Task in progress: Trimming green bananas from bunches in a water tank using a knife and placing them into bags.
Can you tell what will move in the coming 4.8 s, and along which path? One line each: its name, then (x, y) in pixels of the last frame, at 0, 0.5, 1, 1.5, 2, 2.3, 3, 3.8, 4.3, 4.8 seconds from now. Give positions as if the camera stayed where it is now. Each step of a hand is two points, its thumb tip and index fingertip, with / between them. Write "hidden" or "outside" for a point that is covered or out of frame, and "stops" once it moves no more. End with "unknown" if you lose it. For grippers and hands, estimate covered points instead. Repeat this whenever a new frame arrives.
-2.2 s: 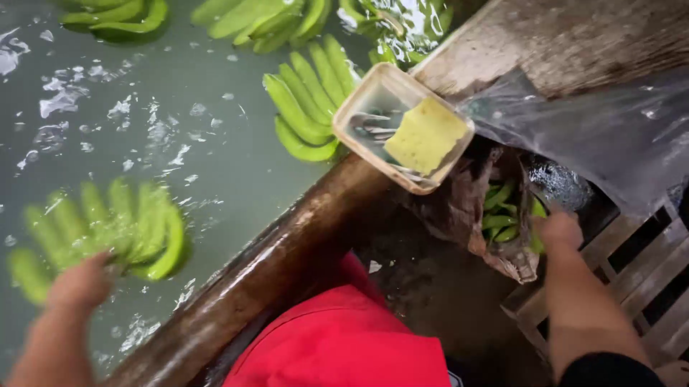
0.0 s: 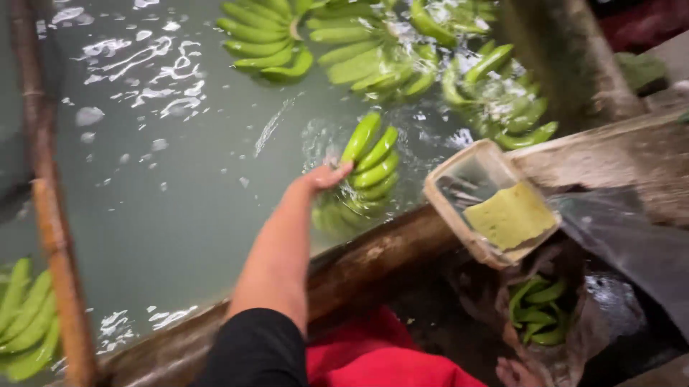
curved black knife: hidden (453, 320) (422, 247) (385, 216) (380, 227) (378, 225) (381, 228) (384, 220) (390, 151) (388, 146)
green banana bunch: (361, 175) (264, 209) (177, 238) (59, 278) outside stops
green banana bunch: (267, 38) (267, 38) (267, 38) (267, 38) (267, 38) (266, 76) (255, 187) (254, 209) (158, 254) (89, 297)
large green banana bunch: (371, 54) (371, 54) (371, 54) (371, 54) (371, 54) (371, 54) (371, 54) (371, 54) (371, 54) (387, 110)
left hand: (351, 168)/(335, 161) (237, 194)/(263, 193) (185, 232)/(205, 218) (120, 269)/(125, 258) (286, 122)/(272, 91) (286, 139)/(269, 126) (265, 200)/(265, 198) (177, 214)/(227, 201) (106, 271)/(131, 255) (140, 307)/(133, 303)
right hand: (497, 379)/(500, 373) (465, 332)/(467, 315) (417, 255)/(419, 237) (397, 218)/(394, 208) (391, 232)/(389, 220) (389, 233)/(388, 223) (392, 234)/(390, 225) (393, 224)/(391, 214) (385, 156)/(393, 146) (380, 149)/(390, 142)

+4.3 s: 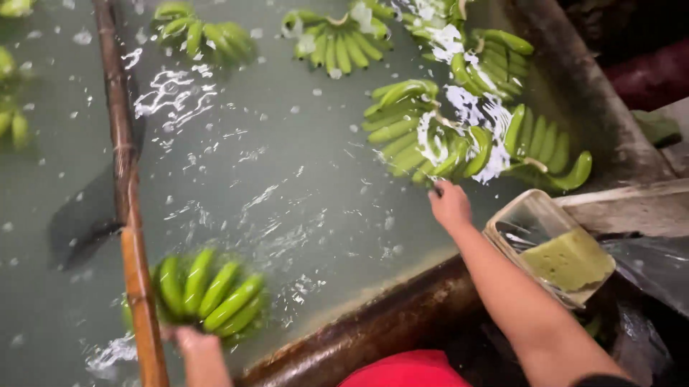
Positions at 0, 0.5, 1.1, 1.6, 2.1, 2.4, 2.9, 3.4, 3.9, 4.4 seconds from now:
curved black knife: (435, 188) (427, 183) (438, 269) (435, 266) (434, 263) (441, 262) (337, 266) (355, 211) (423, 259) (415, 248)
green banana bunch: (202, 292) (134, 338) hidden hidden hidden hidden hidden hidden hidden hidden
large green banana bunch: (425, 131) (427, 146) (395, 177) (378, 185) (328, 210) (321, 215) (295, 214) (297, 218) (282, 225) (280, 226)
left hand: (160, 313)/(179, 294) (185, 348)/(177, 344) (365, 186)/(356, 186) (371, 185)/(355, 186) (299, 211)/(317, 211) (285, 220)/(299, 217) (272, 228)/(278, 222) (283, 223)/(282, 223) (325, 261)/(317, 247) (299, 240)/(307, 234)
right hand: (431, 193)/(437, 184) (420, 186)/(428, 178) (445, 278)/(448, 267) (447, 269)/(444, 253) (445, 264)/(442, 252) (452, 265)/(448, 252) (338, 255)/(315, 231) (354, 218)/(347, 202) (432, 268)/(430, 252) (418, 252)/(422, 244)

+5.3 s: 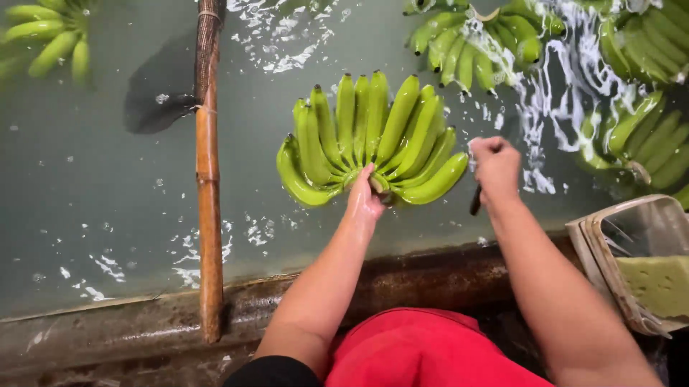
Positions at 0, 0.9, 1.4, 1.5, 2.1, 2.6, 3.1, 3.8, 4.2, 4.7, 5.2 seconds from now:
curved black knife: (477, 198) (509, 232) (506, 232) (507, 232) (508, 230) (507, 229) (512, 229) (513, 231) (516, 228) (516, 225) (527, 225)
large green banana bunch: (371, 142) (224, 210) outside stops
fan-shaped green banana bunch: (479, 43) (479, 43) (479, 43) (479, 43) (442, 98) (423, 132) (402, 129) (382, 154) (356, 161) (353, 158) (305, 179)
left hand: (372, 164)/(379, 165) (251, 214)/(249, 216) (468, 135)/(478, 100) (449, 153)/(460, 124) (429, 110)/(419, 118) (357, 143)/(392, 130) (348, 132)/(373, 124) (405, 218)/(391, 198) (325, 164)/(342, 156) (314, 163)/(334, 154) (279, 188)/(291, 185)
right hand: (467, 147)/(471, 153) (518, 240)/(520, 229) (516, 241)/(520, 229) (518, 240)/(521, 228) (517, 240)/(520, 227) (516, 238)/(520, 229) (517, 239)/(522, 227) (521, 239)/(524, 227) (523, 238)/(527, 227) (525, 235)/(528, 225) (534, 235)/(537, 224)

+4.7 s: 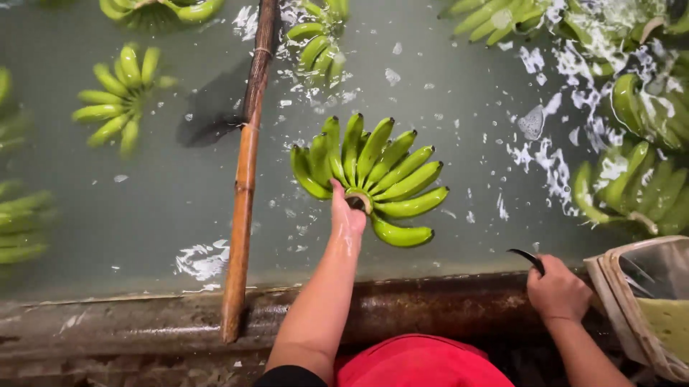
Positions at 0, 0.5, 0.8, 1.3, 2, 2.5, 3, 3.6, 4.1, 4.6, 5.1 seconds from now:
curved black knife: (527, 257) (539, 257) (542, 257) (470, 245) hidden hidden (500, 196) (455, 165) (399, 176) (549, 235) (523, 279)
fan-shaped green banana bunch: (368, 177) (321, 194) (316, 190) (335, 195) (342, 192) (342, 193) (347, 205) (321, 203) (322, 214) (225, 213) (118, 216)
single green banana: hidden hidden hidden hidden hidden hidden hidden hidden (357, 179) (505, 224) (495, 254)
left hand: (330, 180)/(350, 173) (295, 201)/(307, 199) (306, 198)/(314, 198) (313, 196)/(318, 198) (328, 181)/(314, 183) (336, 184)/(317, 180) (346, 190)/(333, 177) (302, 191)/(306, 189) (298, 200)/(304, 198) (286, 217)/(270, 209) (316, 114)/(307, 65)
right hand: (536, 267)/(540, 258) (546, 268)/(549, 258) (550, 265)/(553, 261) (466, 256)/(488, 254) (392, 217)/(375, 192) (378, 217)/(361, 196) (409, 201)/(386, 196) (445, 169)/(443, 156) (372, 176)/(375, 164) (519, 240)/(534, 243) (515, 276)/(525, 257)

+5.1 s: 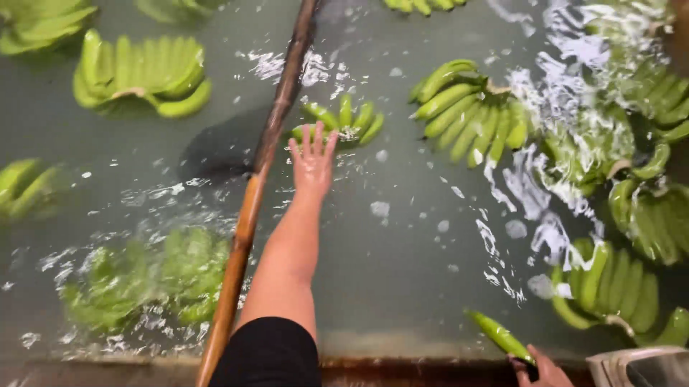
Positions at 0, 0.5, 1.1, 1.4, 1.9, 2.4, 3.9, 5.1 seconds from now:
curved black knife: (531, 369) (539, 375) (529, 361) (548, 371) outside hidden outside (512, 341)
single green banana: (501, 335) (511, 342) (504, 334) (518, 334) outside hidden hidden hidden
small green banana bunch: (342, 121) (343, 161) (363, 237) (354, 242) (369, 220) (373, 216) (346, 258) (183, 244)
left hand: (334, 177)/(332, 131) (338, 198)/(316, 174) (351, 231)/(351, 233) (340, 239)/(342, 240) (345, 220)/(355, 217) (345, 220)/(355, 218) (304, 247)/(332, 247) (410, 171)/(408, 190)
right hand: (522, 364)/(533, 343) (532, 376)/(545, 354) (523, 363)/(538, 350) (531, 359)/(549, 356) outside outside outside (522, 350)/(520, 334)

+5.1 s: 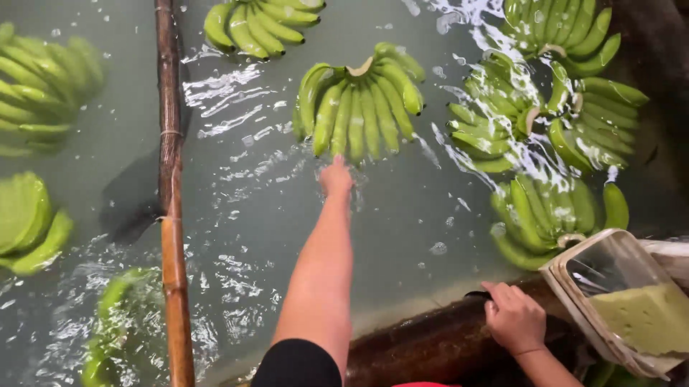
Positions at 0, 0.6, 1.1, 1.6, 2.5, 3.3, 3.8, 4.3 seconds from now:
curved black knife: (479, 295) (478, 296) (477, 297) (480, 298) (490, 291) (480, 290) (419, 266) (381, 246)
large green banana bunch: (357, 104) (364, 104) (353, 132) (357, 178) (367, 213) (359, 199) (357, 224) (343, 236)
left hand: (338, 154)/(345, 172) (317, 107)/(275, 103) (327, 182)/(312, 184) (362, 197)/(365, 186) (324, 203)/(339, 206) (366, 205)/(356, 199) (294, 250)/(266, 253) (292, 253)/(278, 241)
right hand: (490, 300)/(485, 286) (492, 301)/(487, 283) (491, 306)/(483, 285) (492, 303)/(488, 290) (500, 297)/(493, 283) (492, 296)/(486, 283) (430, 265)/(436, 266) (340, 255)/(354, 253)

